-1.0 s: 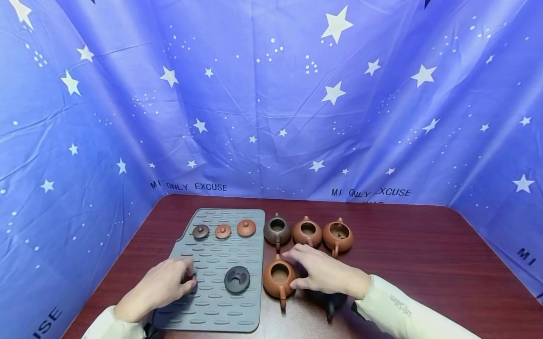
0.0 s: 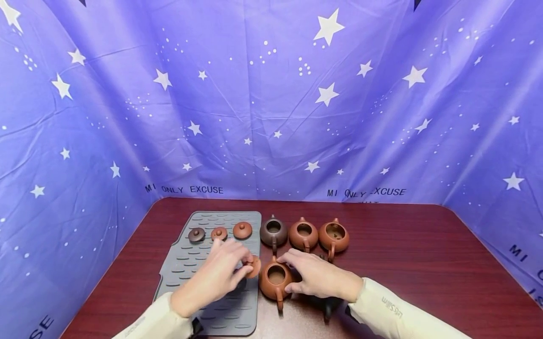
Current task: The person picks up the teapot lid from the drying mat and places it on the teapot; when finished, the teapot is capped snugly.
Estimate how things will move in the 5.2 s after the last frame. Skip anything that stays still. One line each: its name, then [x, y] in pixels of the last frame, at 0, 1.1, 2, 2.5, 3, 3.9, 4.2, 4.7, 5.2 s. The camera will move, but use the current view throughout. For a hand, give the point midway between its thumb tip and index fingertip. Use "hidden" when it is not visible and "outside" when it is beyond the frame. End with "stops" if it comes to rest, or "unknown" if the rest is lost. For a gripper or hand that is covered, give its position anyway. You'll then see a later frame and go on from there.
orange clay teapot lid: [252, 267] [276, 273] stops
black teapot lid: [234, 282] [234, 282] [234, 282] [235, 282] [236, 281] [325, 282] [327, 281] [328, 282] [324, 278]
left hand: [254, 269] [275, 270] [236, 288] [238, 285] [238, 281] [326, 279] [329, 278] [329, 279] [295, 249]
right hand: [284, 277] [290, 273] [338, 282] [336, 284] [336, 283] [337, 284] [337, 285] [337, 284] [333, 263]

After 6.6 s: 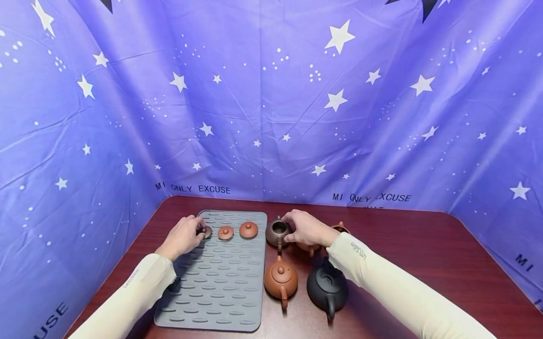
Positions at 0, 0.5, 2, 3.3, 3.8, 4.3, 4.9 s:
dark brown teapot lid: [205, 232] [207, 227] [282, 227] stops
small orange clay teapot lid: [226, 233] [226, 233] [226, 233] [226, 233] [227, 232] [239, 227] [294, 222]
left hand: [206, 234] [209, 228] [284, 226] [232, 230] [231, 233] [241, 228] [297, 223]
right hand: [287, 231] [286, 230] [286, 231] [321, 234] stops

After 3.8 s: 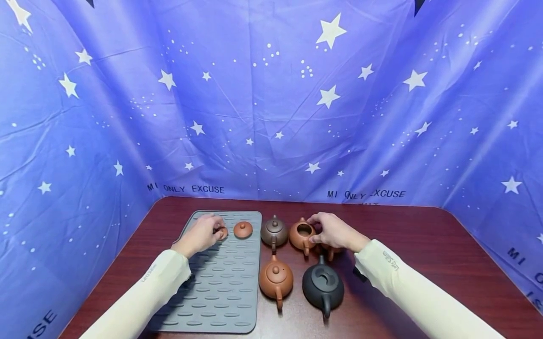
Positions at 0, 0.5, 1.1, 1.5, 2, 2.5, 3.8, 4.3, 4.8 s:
small orange clay teapot lid: [221, 233] [232, 227] [288, 221] [305, 228] stops
domed orange clay teapot lid: [243, 230] [243, 230] [243, 230] [243, 230] [243, 230] [243, 230] [245, 230] [246, 226] [275, 216]
left hand: [225, 233] [235, 228] [291, 222] [307, 227] [308, 228] [304, 223] [247, 228] [247, 224] [276, 214]
right hand: [313, 233] [313, 232] [313, 232] [313, 233] [313, 233] [313, 233] [342, 231] [347, 237] [346, 236]

